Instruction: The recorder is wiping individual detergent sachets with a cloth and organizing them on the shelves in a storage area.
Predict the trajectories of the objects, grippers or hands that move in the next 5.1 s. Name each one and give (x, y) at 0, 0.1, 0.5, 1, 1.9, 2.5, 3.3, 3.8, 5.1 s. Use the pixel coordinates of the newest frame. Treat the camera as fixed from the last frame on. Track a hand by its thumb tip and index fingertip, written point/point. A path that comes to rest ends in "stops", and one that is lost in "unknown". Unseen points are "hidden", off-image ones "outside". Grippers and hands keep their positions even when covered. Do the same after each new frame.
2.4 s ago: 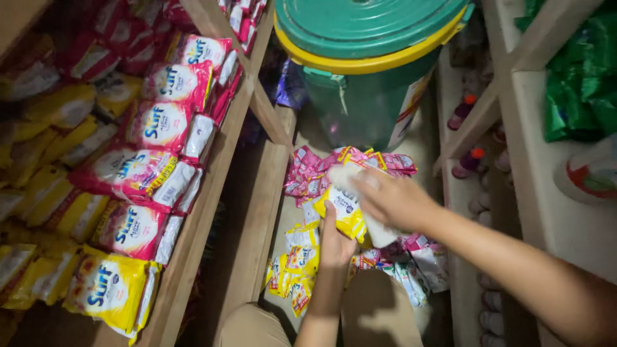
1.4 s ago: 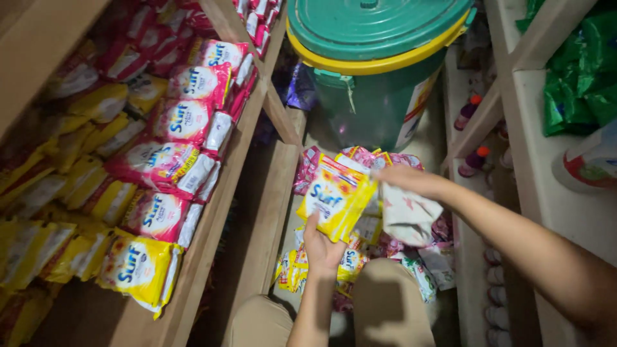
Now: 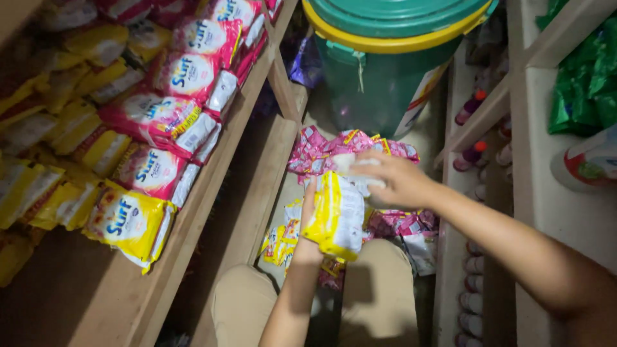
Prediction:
white cloth: (355, 172) (375, 188) (378, 204) (366, 210) (363, 200) (352, 172) (393, 199) (401, 214) (345, 191)
yellow Surf sachet bundle: (334, 214) (332, 214) (330, 225) (337, 233) (326, 232) (324, 196) (324, 199) (332, 199) (320, 203)
left hand: (312, 180)/(340, 180) (312, 179)/(340, 176) (329, 208)/(328, 181) (352, 235)/(334, 179) (319, 217)/(316, 180) (300, 190)/(323, 179) (318, 209)/(321, 197) (327, 212)/(308, 194) (308, 218)/(302, 198)
right hand: (373, 189)/(352, 172) (373, 186)/(355, 168) (366, 202)/(349, 188) (363, 214)/(349, 218) (369, 201)/(343, 193) (365, 202)/(351, 183) (375, 198)/(352, 174) (355, 203)/(344, 190) (362, 204)/(342, 205)

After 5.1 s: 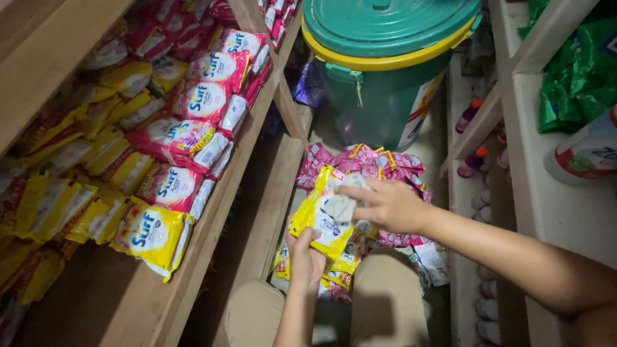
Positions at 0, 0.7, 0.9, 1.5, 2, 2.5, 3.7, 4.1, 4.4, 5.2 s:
white cloth: (349, 200) (350, 210) (395, 208) (419, 225) (417, 228) (420, 213) (418, 200) (425, 195) (416, 179) (403, 191)
yellow Surf sachet bundle: (326, 214) (329, 213) (333, 223) (334, 226) (359, 239) (292, 212) (168, 165) (174, 167) (161, 178) (161, 178)
left hand: (315, 229)/(308, 210) (312, 231)/(308, 209) (316, 242)/(305, 221) (312, 238)/(310, 222) (342, 248)/(349, 226) (274, 213)/(281, 196) (155, 167)/(160, 184) (161, 171)/(158, 182) (236, 174)/(201, 158) (376, 209)/(370, 184)
right hand: (366, 213)/(346, 214) (371, 221)/(353, 224) (379, 187)/(363, 179) (374, 207)/(371, 211) (371, 208)/(371, 208) (382, 202)/(382, 201) (394, 197)/(382, 177) (405, 194)/(388, 177) (419, 195)/(402, 173) (418, 214)/(402, 197)

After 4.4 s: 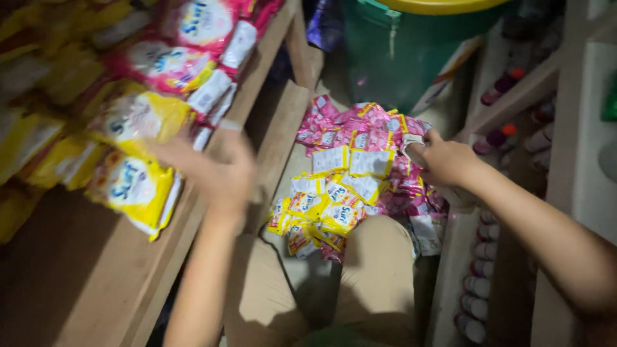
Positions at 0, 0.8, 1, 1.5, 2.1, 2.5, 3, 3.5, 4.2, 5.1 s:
white cloth: (424, 159) (408, 169) (416, 153) (382, 164) (372, 151) (386, 154) (410, 186) (412, 173) (411, 152) (404, 190)
yellow Surf sachet bundle: (371, 162) (371, 164) (378, 158) (375, 159) (362, 175) (351, 175) (364, 200) (358, 188) (359, 189) (353, 155)
left hand: (229, 130)/(187, 106) (372, 182)/(369, 155) (371, 171)/(366, 156) (345, 139)/(387, 142) (334, 150)/(368, 146) (356, 183)/(350, 150) (369, 205)/(372, 176) (358, 191)/(358, 163) (338, 162)/(365, 159) (332, 153)/(336, 132)
right hand: (424, 177)/(410, 150) (419, 195)/(406, 176) (426, 181)/(416, 151) (398, 188)/(386, 176) (392, 176)/(375, 162) (385, 167)/(374, 154) (380, 170)/(378, 162) (386, 152)/(390, 160) (402, 142)/(402, 144) (374, 185)/(380, 161)

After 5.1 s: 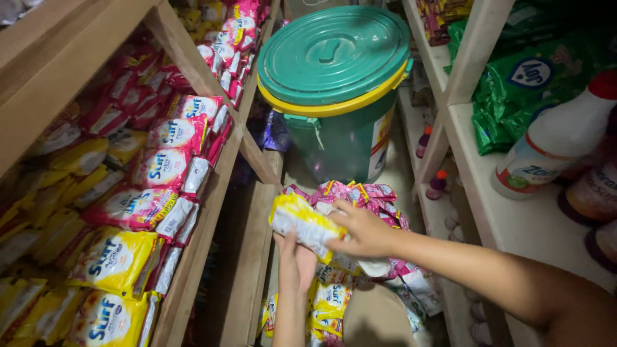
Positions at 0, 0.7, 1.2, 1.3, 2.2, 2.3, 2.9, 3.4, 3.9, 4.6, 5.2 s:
white cloth: (359, 243) (333, 204) (316, 216) (315, 214) (325, 230) (324, 222) (318, 256) (337, 244) (326, 226) (349, 207) (372, 223)
yellow Surf sachet bundle: (306, 226) (298, 227) (314, 232) (316, 242) (331, 266) (333, 262) (304, 231) (307, 254) (320, 257) (131, 343) outside
left hand: (287, 229)/(289, 210) (301, 231)/(283, 216) (323, 238)/(298, 215) (324, 241)/(299, 217) (341, 252)/(319, 231) (333, 246)/(317, 231) (282, 231)/(299, 220) (278, 235)/(304, 222) (297, 231)/(320, 221) outside/(97, 336) outside
right hand: (331, 247)/(330, 223) (336, 228)/(332, 209) (332, 231)/(326, 220) (332, 232)/(325, 220) (333, 245)/(321, 234) (333, 240)/(322, 227) (330, 266)/(332, 255) (336, 246)/(326, 236) (341, 238)/(329, 231) (363, 218)/(350, 210) (368, 219)/(357, 209)

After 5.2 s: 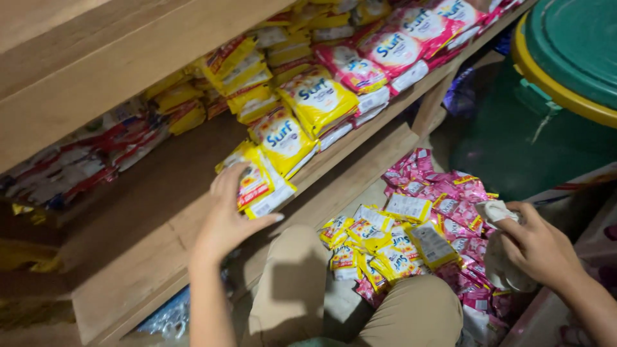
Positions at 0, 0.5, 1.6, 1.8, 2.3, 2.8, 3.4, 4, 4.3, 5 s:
white cloth: (501, 246) (498, 236) (505, 225) (494, 209) (479, 213) (481, 210) (463, 217) (468, 192) (441, 212) (444, 212)
yellow Surf sachet bundle: (255, 181) (209, 148) (236, 129) stops
yellow Surf sachet bundle: (432, 244) (432, 244) (432, 244) (432, 244) (425, 224) (420, 224) (459, 203) (454, 210) (447, 206) (427, 216)
left hand: (277, 220)/(254, 168) (231, 165)/(217, 142) (317, 152)/(309, 126) (399, 212)/(402, 202) (433, 251)/(428, 229) (421, 235)/(424, 214) (443, 219)/(450, 192) (433, 225)/(442, 190) (422, 213)/(429, 189) (401, 203)/(432, 203)
right hand: (501, 239)/(498, 223) (498, 234)/(495, 219) (499, 233)/(504, 197) (494, 240)/(487, 207) (489, 243)/(472, 212) (492, 245)/(475, 213) (459, 231)/(462, 214) (473, 222)/(467, 203) (446, 232)/(445, 222) (444, 234)/(453, 211)

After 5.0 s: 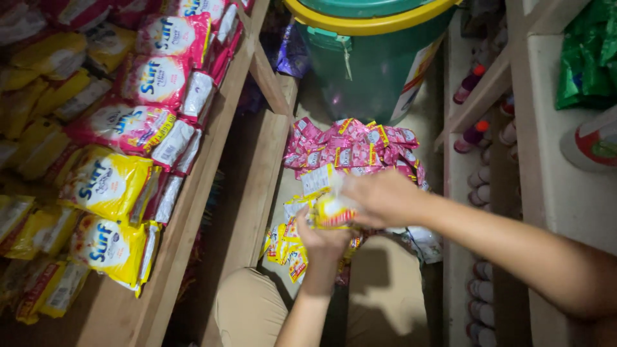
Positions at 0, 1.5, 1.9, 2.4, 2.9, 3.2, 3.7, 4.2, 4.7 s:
white cloth: (339, 198) (341, 204) (338, 204) (379, 205) (350, 181) (344, 192) (372, 225) (365, 163) (381, 177)
yellow Surf sachet bundle: (330, 209) (333, 197) (331, 194) (320, 200) (316, 194) (315, 195) (315, 190) (312, 186) (317, 177)
left hand: (306, 205)/(333, 185) (362, 221)/(321, 167) (355, 216)/(317, 171) (306, 196)/(298, 171) (281, 193)/(310, 173) (290, 184)/(317, 171) (290, 186)/(310, 171) (296, 194)/(302, 174) (308, 196)/(287, 172)
right hand: (352, 218)/(346, 191) (355, 213)/(346, 204) (355, 215)/(357, 206) (357, 240)/(357, 227) (352, 211)/(350, 187) (354, 206)/(349, 188) (344, 226)/(342, 196) (352, 186)/(357, 172) (365, 192)/(364, 175)

